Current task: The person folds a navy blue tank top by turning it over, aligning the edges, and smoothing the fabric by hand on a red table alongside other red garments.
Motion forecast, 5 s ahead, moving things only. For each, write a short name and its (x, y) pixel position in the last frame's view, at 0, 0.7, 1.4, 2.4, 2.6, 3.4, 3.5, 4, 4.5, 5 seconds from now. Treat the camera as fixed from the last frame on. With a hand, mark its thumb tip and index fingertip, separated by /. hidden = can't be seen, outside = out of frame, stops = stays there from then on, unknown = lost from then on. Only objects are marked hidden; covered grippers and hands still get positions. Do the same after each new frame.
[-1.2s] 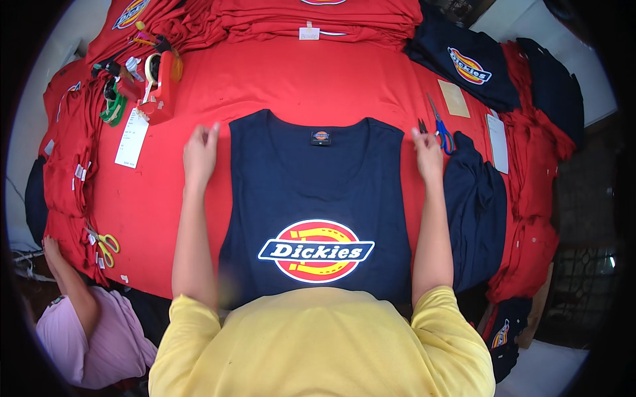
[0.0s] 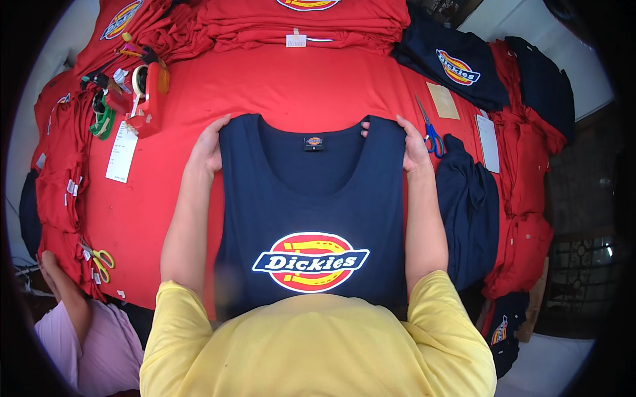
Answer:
navy blue Dickies tank top: (312, 220) (315, 244) (311, 242) (314, 224) (313, 221) (312, 226) (312, 226) (311, 224) (311, 222) (311, 217)
left hand: (231, 116)/(247, 122) (335, 287)/(330, 232) (318, 236)/(311, 217) (239, 123)/(253, 125) (242, 138)/(245, 147) (314, 166)/(312, 170) (315, 166)/(313, 172) (309, 162)/(308, 170) (279, 171)/(276, 158) (289, 182)/(278, 154)
right hand: (395, 120)/(369, 123) (315, 265)/(315, 231) (320, 248)/(312, 233) (414, 135)/(396, 139) (395, 138)/(393, 150) (329, 165)/(326, 170) (327, 163)/(323, 169) (323, 159)/(322, 166) (370, 166)/(370, 151) (348, 153)/(367, 133)

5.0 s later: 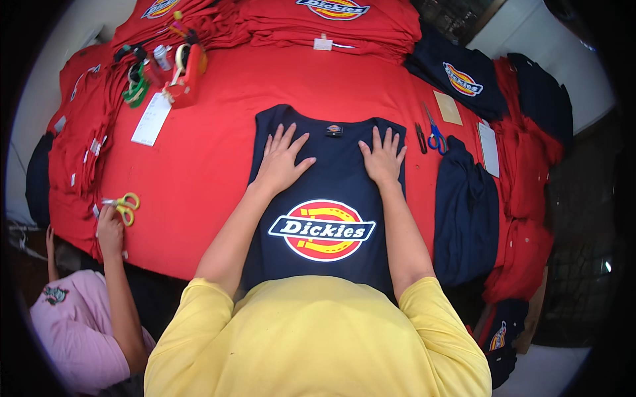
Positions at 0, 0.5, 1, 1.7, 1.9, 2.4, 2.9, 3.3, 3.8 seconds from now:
navy blue Dickies tank top: (325, 197) (321, 204) (344, 212) (344, 221) (344, 218) (338, 212) (322, 221) (317, 221) (317, 228)
left hand: (310, 160)/(302, 135) (244, 255)/(236, 242) (283, 257)/(293, 243) (295, 226)/(289, 222) (300, 231)/(294, 228) (310, 204)/(313, 200) (305, 209)/(300, 197) (322, 243)/(317, 238) (232, 248)/(223, 238)
right hand: (362, 144)/(379, 129) (265, 132)/(266, 123) (332, 236)/(314, 226) (317, 229)/(315, 226) (338, 228)/(337, 220) (380, 195)/(380, 184) (364, 208)/(350, 201) (337, 240)/(333, 233) (404, 227)/(402, 222)

